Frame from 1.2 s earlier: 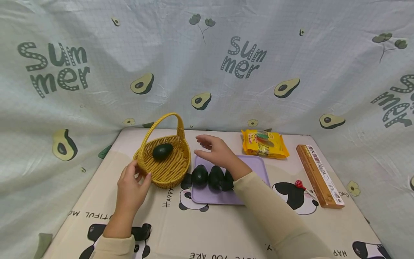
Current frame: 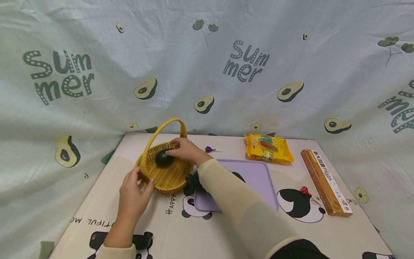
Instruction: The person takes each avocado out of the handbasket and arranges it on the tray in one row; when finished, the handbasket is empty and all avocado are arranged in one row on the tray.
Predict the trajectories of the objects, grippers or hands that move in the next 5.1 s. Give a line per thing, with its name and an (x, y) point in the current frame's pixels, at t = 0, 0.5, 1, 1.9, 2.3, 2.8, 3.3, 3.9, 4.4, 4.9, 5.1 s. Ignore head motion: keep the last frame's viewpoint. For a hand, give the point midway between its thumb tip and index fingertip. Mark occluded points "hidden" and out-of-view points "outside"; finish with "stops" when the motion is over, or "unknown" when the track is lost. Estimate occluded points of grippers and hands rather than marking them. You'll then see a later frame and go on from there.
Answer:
dark green avocado: (165, 158) (165, 158) (164, 158) (169, 162) (168, 155) (176, 152) (191, 151) (213, 156) (228, 161) (244, 167) (249, 170)
right hand: (166, 147) (162, 147) (157, 149) (158, 162) (158, 152) (167, 147) (183, 147) (203, 152) (217, 157) (235, 160) (239, 165)

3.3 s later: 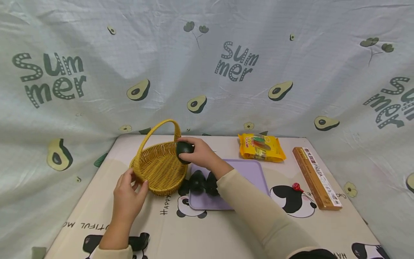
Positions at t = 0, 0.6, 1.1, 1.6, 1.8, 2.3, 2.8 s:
dark green avocado: (185, 152) (207, 156) (221, 160) (238, 166) (243, 169) (250, 178) (249, 182)
right hand: (176, 147) (197, 152) (211, 157) (229, 159) (232, 164) (243, 172) (243, 177)

